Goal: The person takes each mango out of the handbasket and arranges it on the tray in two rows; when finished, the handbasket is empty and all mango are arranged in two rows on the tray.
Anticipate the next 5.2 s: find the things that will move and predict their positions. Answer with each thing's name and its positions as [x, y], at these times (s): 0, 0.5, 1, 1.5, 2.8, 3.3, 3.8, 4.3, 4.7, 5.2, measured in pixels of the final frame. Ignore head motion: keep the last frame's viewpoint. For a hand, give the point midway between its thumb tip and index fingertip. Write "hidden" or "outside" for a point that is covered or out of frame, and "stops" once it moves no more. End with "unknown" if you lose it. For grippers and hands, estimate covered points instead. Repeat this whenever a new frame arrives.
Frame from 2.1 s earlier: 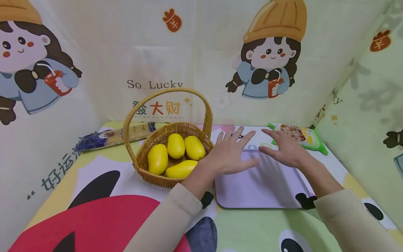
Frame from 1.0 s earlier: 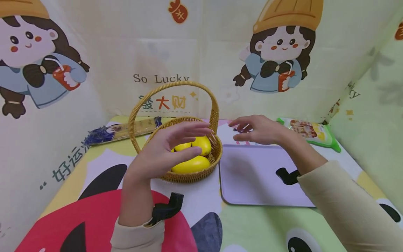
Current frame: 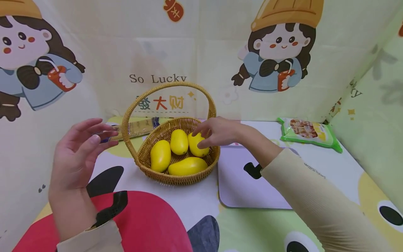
yellow mango: [188, 167] [188, 167] [188, 167] [187, 167] [187, 164] [186, 157] [192, 150] [205, 146] [218, 149] [237, 149]
left hand: [97, 126] [133, 151] [141, 157] stops
right hand: [195, 142] [186, 149] [180, 157] [175, 166] [176, 166] [175, 154] [183, 144] [197, 140] [211, 141] [231, 141]

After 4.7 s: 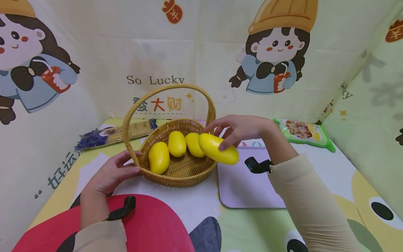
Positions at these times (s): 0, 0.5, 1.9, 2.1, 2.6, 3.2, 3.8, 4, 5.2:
yellow mango: [219, 149] [237, 149] [234, 157] [234, 158] [232, 157] [228, 156] stops
right hand: [211, 142] [231, 142] [228, 152] [227, 152] [227, 151] [228, 146] [222, 135] [216, 134] [185, 136]

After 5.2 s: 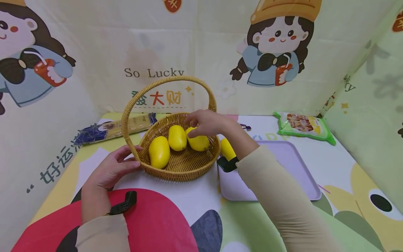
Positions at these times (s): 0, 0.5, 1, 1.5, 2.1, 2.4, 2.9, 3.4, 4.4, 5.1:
yellow mango: [198, 140] [198, 140] [198, 139] [196, 138] [197, 138] [197, 138] [197, 138] [197, 139] [194, 134] [192, 132]

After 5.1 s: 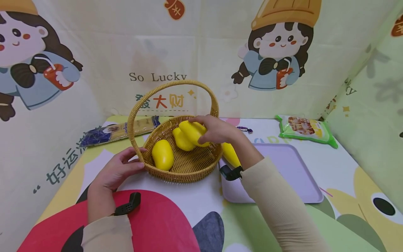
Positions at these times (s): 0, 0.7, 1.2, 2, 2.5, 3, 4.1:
yellow mango: [194, 134] [195, 137] [199, 136] [214, 140] [229, 143] [238, 154] [241, 181]
right hand: [192, 132] [192, 134] [198, 134] [214, 139] [229, 141] [239, 154] [239, 185]

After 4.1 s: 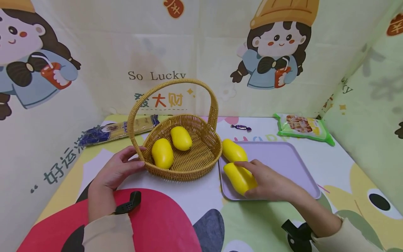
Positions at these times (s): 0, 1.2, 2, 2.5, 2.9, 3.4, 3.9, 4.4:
right hand: [239, 182] [238, 183] [240, 170] [227, 151] [213, 138] [199, 128] [187, 125] [181, 129]

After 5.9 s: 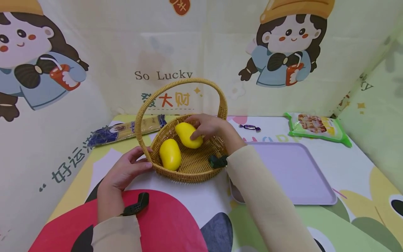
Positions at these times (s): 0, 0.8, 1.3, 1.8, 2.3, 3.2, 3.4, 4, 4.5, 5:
yellow mango: [189, 135] [190, 132] [198, 134] [209, 134] [220, 138] [247, 139] [255, 139] [274, 141] [281, 151] [282, 155]
right hand: [187, 131] [187, 128] [196, 129] [207, 128] [219, 133] [249, 133] [259, 132] [279, 137] [284, 146] [285, 152]

